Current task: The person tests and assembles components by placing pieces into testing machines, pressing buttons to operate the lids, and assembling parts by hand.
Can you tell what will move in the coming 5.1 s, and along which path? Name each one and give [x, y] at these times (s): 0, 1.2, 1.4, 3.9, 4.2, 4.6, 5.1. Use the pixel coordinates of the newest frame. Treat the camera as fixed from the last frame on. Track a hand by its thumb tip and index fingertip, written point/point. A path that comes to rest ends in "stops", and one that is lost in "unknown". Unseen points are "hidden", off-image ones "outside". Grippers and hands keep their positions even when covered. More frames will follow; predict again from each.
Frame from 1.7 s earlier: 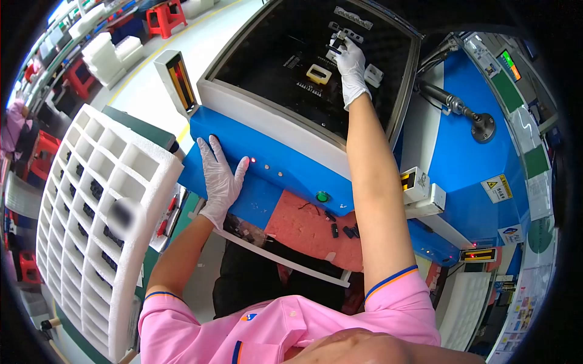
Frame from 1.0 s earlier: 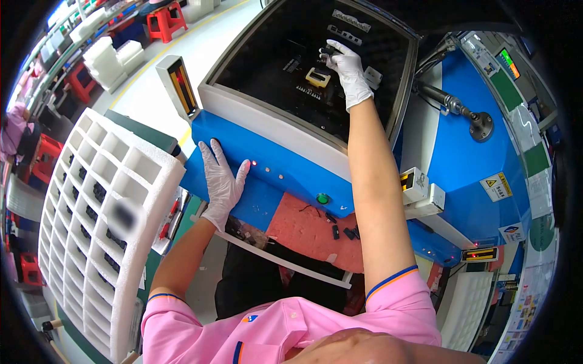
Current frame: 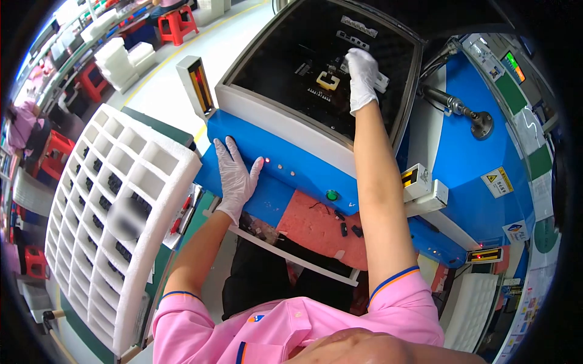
right hand: [348, 53]/[347, 49] [325, 203]/[336, 180] [326, 205]/[338, 182] unknown

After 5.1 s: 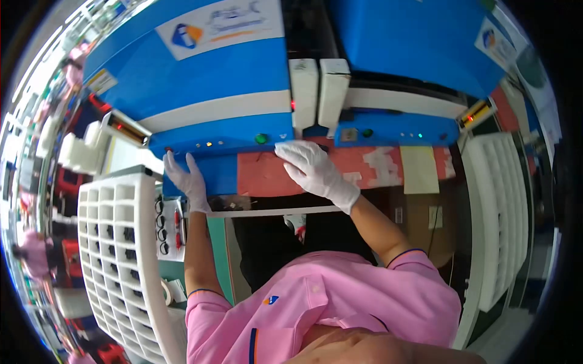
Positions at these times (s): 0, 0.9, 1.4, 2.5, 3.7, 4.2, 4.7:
small black plastic piece: hidden [333, 149] hidden hidden [390, 32] [394, 36] hidden
left hand: [194, 154]/[175, 149] [332, 157]/[335, 150] [361, 155]/[368, 147] [398, 39]/[392, 39] [386, 31]/[384, 26] [396, 39]/[392, 38] [396, 35]/[394, 35]
right hand: [290, 164]/[281, 148] [405, 30]/[404, 26] [397, 32]/[400, 31] [397, 29]/[393, 25] [399, 27]/[394, 23] stops

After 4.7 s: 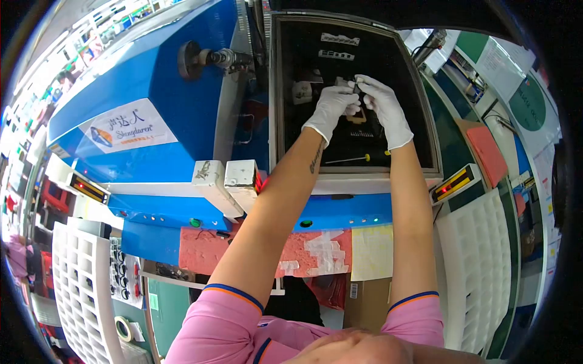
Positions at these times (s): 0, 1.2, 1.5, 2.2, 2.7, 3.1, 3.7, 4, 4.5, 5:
left hand: [358, 95]/[356, 95] [350, 67]/[366, 95] [347, 63]/[368, 90] [346, 64]/[367, 93] [348, 64]/[367, 92] [351, 66]/[370, 93] [342, 68]/[349, 89] [345, 71]/[346, 86] [374, 186]/[384, 163] [323, 271]/[316, 244]
right hand: [362, 82]/[357, 77] [364, 83]/[355, 71] [363, 87]/[355, 71] [361, 84]/[354, 72] [363, 81]/[355, 71] [363, 79]/[355, 72] [359, 85]/[357, 75] [357, 90]/[357, 80] [372, 80]/[386, 69] [388, 221]/[411, 213]

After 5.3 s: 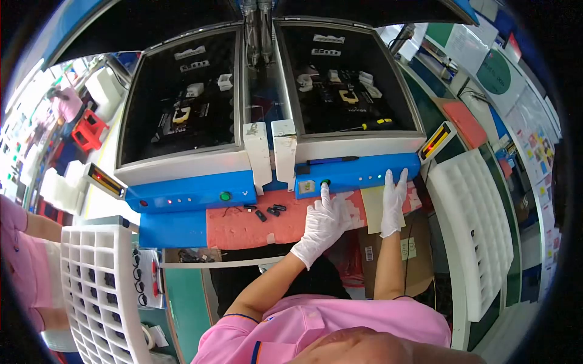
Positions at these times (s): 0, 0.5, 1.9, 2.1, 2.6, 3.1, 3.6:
small black electronic module: hidden hidden hidden [191, 101] [184, 103] [179, 97] [180, 86]
left hand: [346, 221]/[337, 194] [278, 226]/[277, 216] [163, 202]/[137, 206] unknown
right hand: [390, 172]/[407, 169] [351, 196]/[352, 188] [183, 87]/[191, 92] [184, 87]/[190, 90] [177, 94]/[182, 86] [179, 88]/[177, 86] [180, 86]/[178, 75]

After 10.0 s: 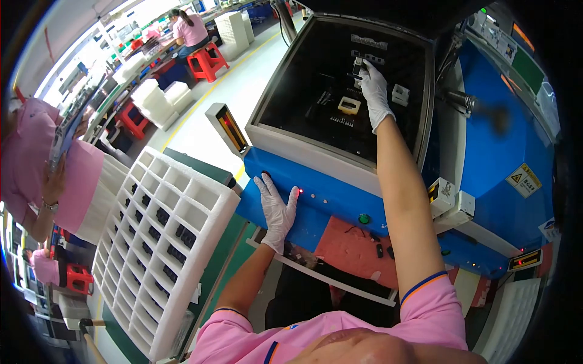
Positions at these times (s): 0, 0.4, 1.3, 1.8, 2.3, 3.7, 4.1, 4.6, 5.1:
small black electronic module: [358, 66] [357, 65] [357, 65] [357, 65] [355, 77] hidden hidden hidden hidden
right hand: [360, 68]/[360, 61] [358, 68]/[360, 61] [358, 68]/[360, 60] [357, 68]/[360, 60] [355, 74]/[355, 64] [362, 221]/[357, 203] [365, 219]/[367, 201] [472, 242]/[474, 230] [483, 205]/[485, 203]

